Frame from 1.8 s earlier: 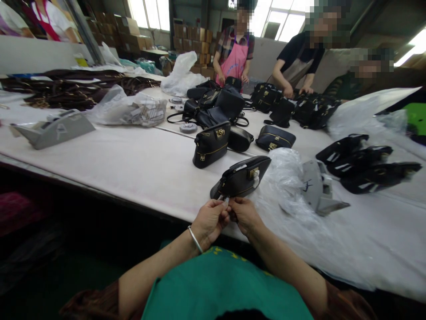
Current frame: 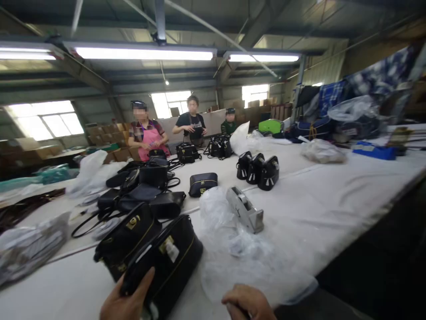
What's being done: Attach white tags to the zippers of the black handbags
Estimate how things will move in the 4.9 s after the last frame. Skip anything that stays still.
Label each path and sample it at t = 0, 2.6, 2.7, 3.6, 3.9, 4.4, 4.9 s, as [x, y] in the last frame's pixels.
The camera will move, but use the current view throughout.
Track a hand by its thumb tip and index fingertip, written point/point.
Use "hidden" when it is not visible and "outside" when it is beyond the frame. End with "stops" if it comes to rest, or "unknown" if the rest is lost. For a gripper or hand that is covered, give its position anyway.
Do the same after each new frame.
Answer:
black handbag with gold clasp: [203, 184] [201, 171] [197, 173] [163, 263] [160, 257] [156, 263] [160, 261]

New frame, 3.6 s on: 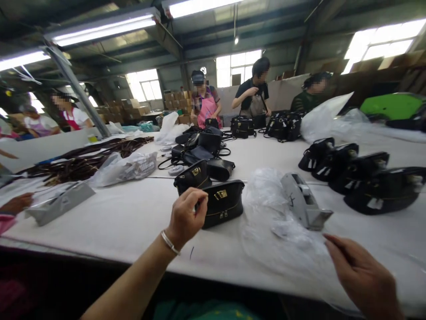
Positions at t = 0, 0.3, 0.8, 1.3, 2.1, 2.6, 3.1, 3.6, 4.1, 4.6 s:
black handbag with gold clasp: [221, 204] [218, 199] [215, 202] [217, 202] [208, 206] [208, 205] [207, 206] [213, 206] stops
small white tag: hidden hidden hidden hidden hidden hidden hidden [240, 231] [218, 222] [220, 219]
left hand: [207, 200]/[210, 196] [213, 215]/[211, 199] [221, 216]/[218, 198] [220, 217]/[222, 209] [212, 211]/[216, 216] [216, 207]/[216, 208] [215, 208]/[215, 209] [216, 206]/[219, 210] stops

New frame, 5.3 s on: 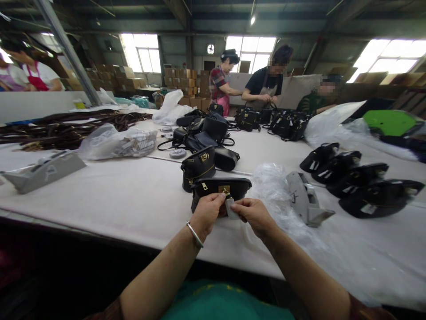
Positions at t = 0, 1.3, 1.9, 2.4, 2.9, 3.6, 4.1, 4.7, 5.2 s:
black handbag with gold clasp: [220, 196] [219, 195] [219, 195] [219, 193] [216, 195] [215, 200] [217, 206] [223, 204] [222, 204]
small white tag: [230, 207] [224, 203] [224, 200] [224, 197] [223, 196] [223, 203] [227, 214] stops
left hand: [230, 192]/[230, 199] [223, 198]/[226, 203] [223, 193]/[226, 198] [225, 192]/[227, 198] [228, 193]/[230, 202] [232, 199]/[232, 208] [230, 208]/[231, 215] [230, 212]/[231, 214] [229, 212]/[230, 212]
right hand: [231, 205]/[232, 209] [225, 196]/[223, 200] [227, 193]/[223, 193] [224, 187]/[223, 192] [231, 179]/[225, 178] [225, 191]/[224, 186] [228, 199]/[227, 195] [249, 210]/[245, 207] [230, 211]/[227, 214]

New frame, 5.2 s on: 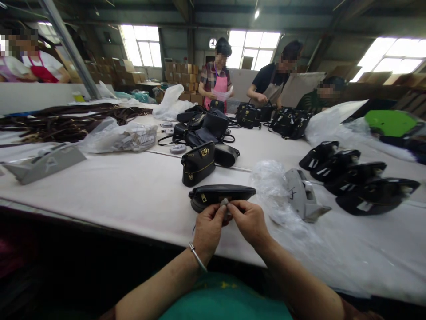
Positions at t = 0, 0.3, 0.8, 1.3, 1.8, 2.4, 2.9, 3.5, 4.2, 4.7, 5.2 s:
small white tag: [224, 205] [224, 205] [223, 200] [222, 198] [221, 198] [221, 197] [224, 200] [224, 203] [222, 205] [222, 202] [224, 202]
left hand: [227, 205]/[228, 205] [228, 206]/[228, 205] [228, 203]/[225, 202] [229, 202]/[223, 200] [227, 201]/[221, 199] [227, 199]/[221, 198] [227, 200]/[226, 202] [226, 205]/[227, 206] [224, 206]/[226, 209] [224, 207]/[220, 197] [227, 202]/[226, 202]
right hand: [229, 204]/[226, 207] [228, 204]/[225, 207] [251, 201]/[246, 196] [320, 194]/[323, 200] [328, 199]/[329, 201] [324, 217]/[324, 220] [260, 214]/[262, 221] [227, 202]/[227, 207] [224, 198]/[231, 207] [225, 196]/[230, 205] [232, 202]/[228, 203]

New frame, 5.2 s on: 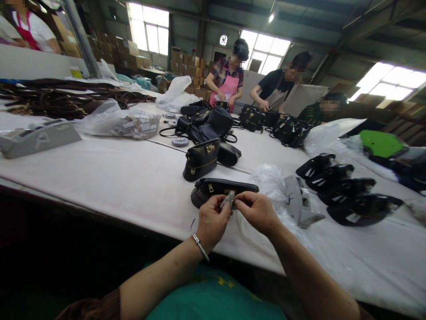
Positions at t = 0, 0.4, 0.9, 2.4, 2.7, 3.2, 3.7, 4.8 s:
small white tag: [228, 200] [229, 203] [230, 206] [232, 212] [231, 208] [230, 204] [228, 186] [226, 188]
left hand: [232, 201]/[230, 200] [234, 202]/[230, 202] [235, 207]/[231, 206] [234, 210]/[233, 212] [235, 209]/[232, 213] [234, 209]/[230, 212] [228, 216]/[222, 208] [228, 195]/[228, 197]
right hand: [237, 201]/[232, 202] [237, 203]/[233, 203] [234, 205]/[231, 206] [232, 206]/[229, 205] [235, 203]/[226, 206] [229, 203]/[227, 209] [239, 209]/[230, 210] [229, 194]/[225, 191]

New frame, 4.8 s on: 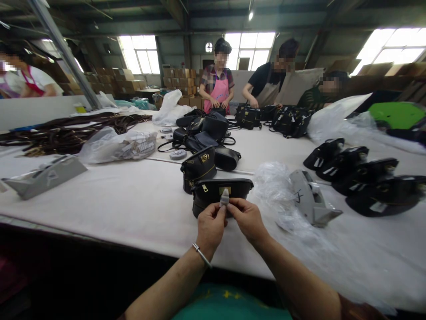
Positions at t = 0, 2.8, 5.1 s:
black handbag with gold clasp: [222, 196] [229, 209] [236, 203]
small white tag: [224, 198] hidden [250, 198]
left hand: [226, 205]/[228, 207] [211, 204]/[219, 201] [225, 205]/[223, 199]
right hand: [228, 204]/[224, 201] [218, 206]/[212, 203] [274, 196]/[270, 187]

